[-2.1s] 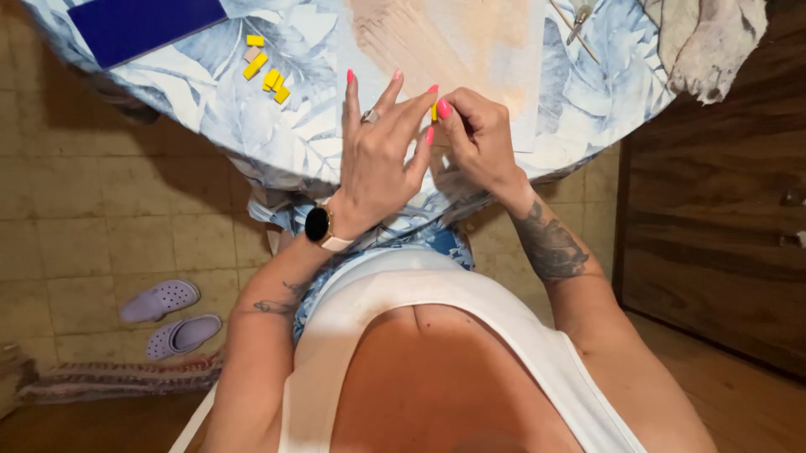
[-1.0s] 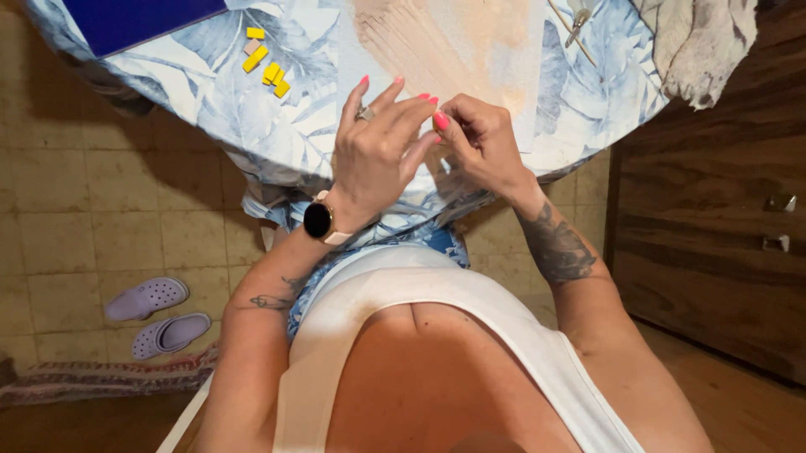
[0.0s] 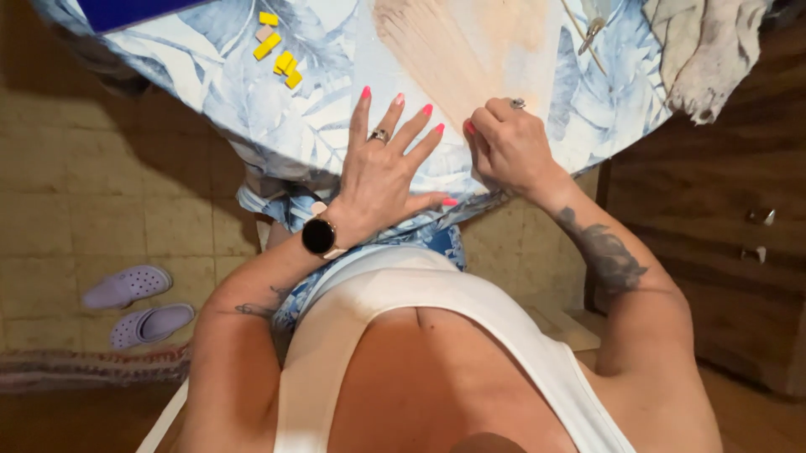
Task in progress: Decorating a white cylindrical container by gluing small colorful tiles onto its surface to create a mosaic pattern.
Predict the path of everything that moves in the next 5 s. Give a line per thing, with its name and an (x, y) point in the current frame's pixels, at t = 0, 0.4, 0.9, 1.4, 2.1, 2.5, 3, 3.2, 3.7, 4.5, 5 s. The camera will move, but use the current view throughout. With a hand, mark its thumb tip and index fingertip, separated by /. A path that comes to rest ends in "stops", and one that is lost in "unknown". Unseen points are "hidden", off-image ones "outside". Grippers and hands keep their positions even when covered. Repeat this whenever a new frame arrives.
small yellow mosaic tile: hidden hidden hidden hidden (474, 113) (467, 116) (469, 121) (467, 121) (460, 124) hidden hidden
left hand: (455, 202)/(440, 129) (453, 204)/(439, 131) (452, 206)/(438, 129) (451, 204)/(439, 129) (455, 148)/(448, 95) (459, 122)/(470, 104) (457, 122)/(461, 117) (454, 123)/(460, 115) (455, 128)/(457, 111) (448, 197)/(432, 128) (447, 206)/(435, 135)
right hand: (471, 125)/(485, 134) (400, 47)/(418, 50) (390, 18)/(405, 26) (434, 82)/(448, 94) (482, 104)/(484, 124) (476, 107)/(475, 126) (485, 106)/(478, 126) (482, 106)/(477, 127) (463, 113)/(464, 133) (422, 74)/(436, 82) (386, 16)/(401, 21)

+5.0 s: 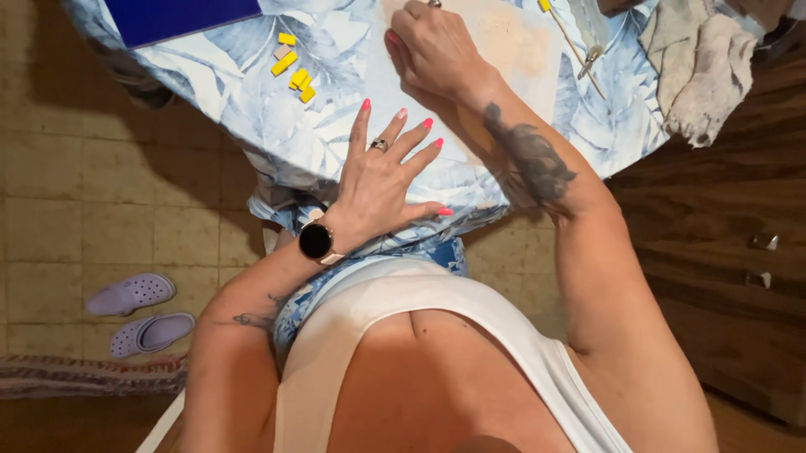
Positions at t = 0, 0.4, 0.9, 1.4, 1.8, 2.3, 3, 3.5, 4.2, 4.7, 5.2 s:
small yellow mosaic tile: hidden hidden hidden hidden (479, 129) (465, 124) (455, 125) hidden hidden (465, 128) (465, 131)
left hand: (449, 214)/(438, 145) (453, 213)/(439, 140) (451, 210)/(440, 140) (452, 211)/(438, 141) (467, 159)/(460, 112) (463, 142)/(468, 108) (452, 134)/(456, 114) (461, 181)/(455, 134) (454, 211)/(444, 147) (462, 148)/(466, 111) (461, 138)/(464, 127)
right hand: (394, 35)/(408, 40) (454, 120)/(469, 128) (468, 148)/(482, 145) (426, 81)/(446, 98) (489, 117)/(489, 136) (473, 115)/(467, 131) (463, 123)/(450, 132) (473, 141)/(481, 140) (456, 111)/(466, 119) (473, 122)/(461, 137) (477, 122)/(471, 148)

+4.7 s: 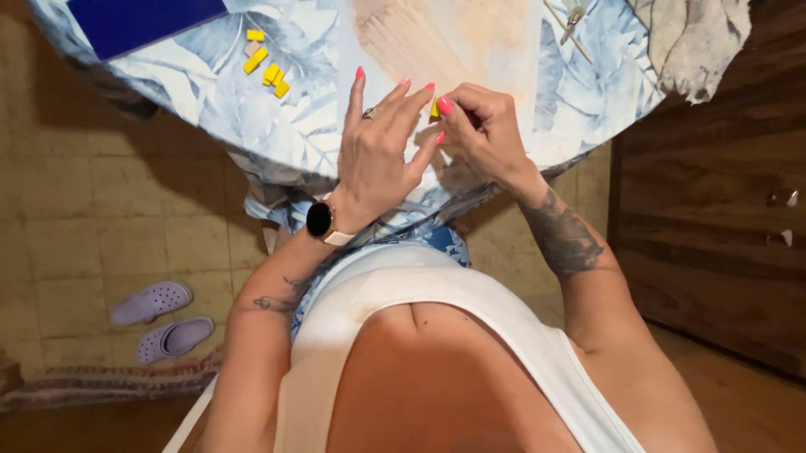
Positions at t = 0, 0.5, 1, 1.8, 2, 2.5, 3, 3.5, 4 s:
left hand: (434, 130)/(432, 91) (432, 120)/(433, 108) (435, 167)/(424, 123) (433, 194)/(414, 130) (431, 193)/(416, 131) (439, 181)/(421, 128) (416, 121)/(423, 101) (417, 117)/(423, 101) (420, 125)/(423, 107)
right hand: (440, 102)/(434, 119) (446, 102)/(445, 130) (457, 116)/(463, 122) (451, 126)/(468, 131) (394, 59)/(411, 70) (460, 133)/(471, 129) (430, 97)/(428, 115) (446, 96)/(427, 115) (436, 101)/(427, 116)

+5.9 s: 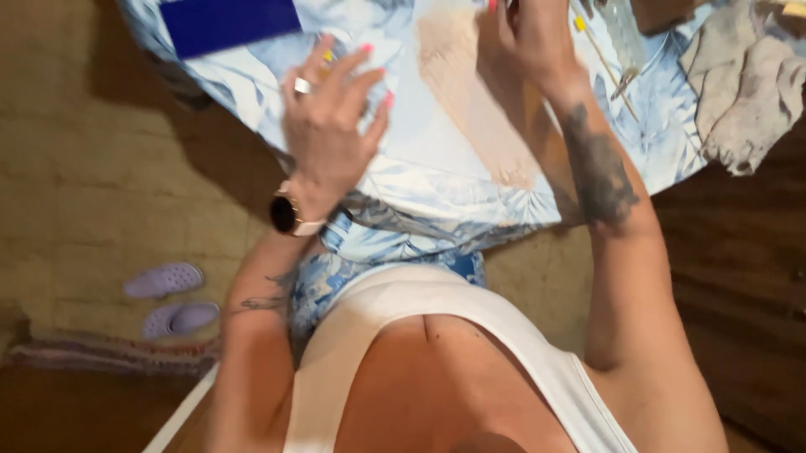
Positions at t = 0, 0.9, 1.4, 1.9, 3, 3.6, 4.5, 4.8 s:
small yellow mosaic tile: hidden (481, 139) (476, 132) (475, 140) hidden hidden (494, 157) (493, 164)
left hand: (390, 96)/(385, 72) (483, 149)/(488, 120) (475, 139)/(483, 115) (475, 150)/(485, 129) (475, 235)/(471, 171) (477, 235)/(471, 170) (487, 184)/(506, 147) (490, 182)/(500, 161)
right hand: (504, 6)/(502, 16) (484, 119)/(480, 131) (489, 109)/(502, 103) (478, 135)/(468, 139) (499, 155)/(511, 153) (483, 140)/(495, 135) (503, 144)/(489, 160) (505, 140)/(491, 161)

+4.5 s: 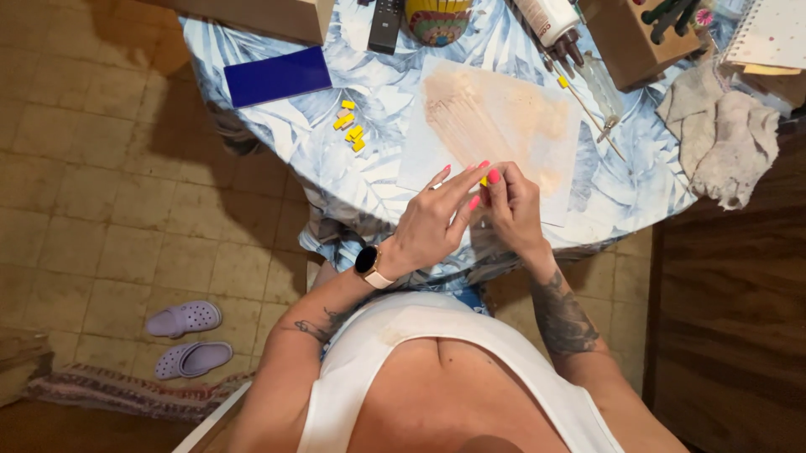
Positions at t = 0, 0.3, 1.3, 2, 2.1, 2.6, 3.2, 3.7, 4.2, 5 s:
small yellow mosaic tile: (485, 181) (484, 187) (480, 198) hidden hidden hidden hidden hidden hidden hidden
left hand: (479, 202)/(492, 169) (481, 200)/(488, 181) (480, 205)/(479, 189) (485, 251)/(476, 197) (485, 252)/(475, 197) (484, 258)/(477, 197) stops
right hand: (492, 171)/(482, 187) (494, 168)/(485, 188) (482, 192)/(479, 206) (458, 140)/(467, 139) (450, 132)/(460, 130) (474, 164)/(483, 162) (488, 186)/(497, 184) (501, 198)/(508, 196) (469, 164)/(477, 161) (500, 194)/(508, 193)

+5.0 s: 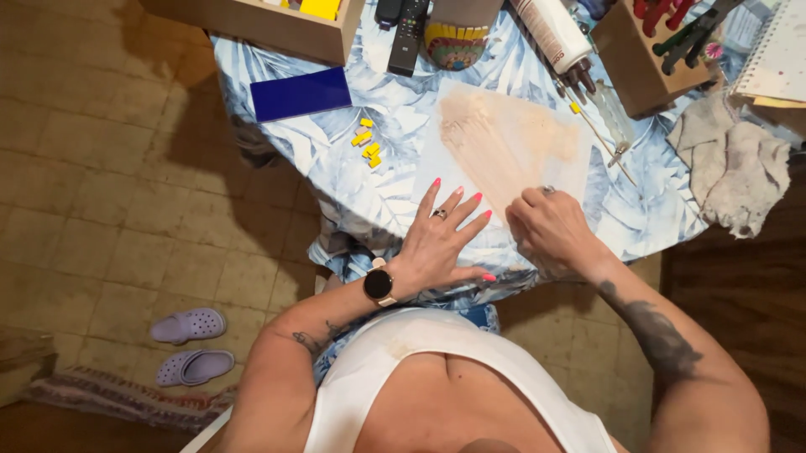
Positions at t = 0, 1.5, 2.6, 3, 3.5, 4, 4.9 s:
small yellow mosaic tile: hidden (488, 165) hidden hidden hidden hidden (485, 186)
left hand: (490, 278)/(489, 217) (492, 187)/(494, 148) (485, 273)/(487, 224) (486, 276)/(489, 226) (488, 275)/(489, 224) (486, 273)/(488, 222) (488, 195)/(495, 173)
right hand: (511, 215)/(520, 214) (494, 156)/(486, 174) (484, 186)/(491, 183) (479, 175)/(488, 174) (508, 213)/(516, 210) (503, 209)/(511, 208) (493, 180)/(484, 195)

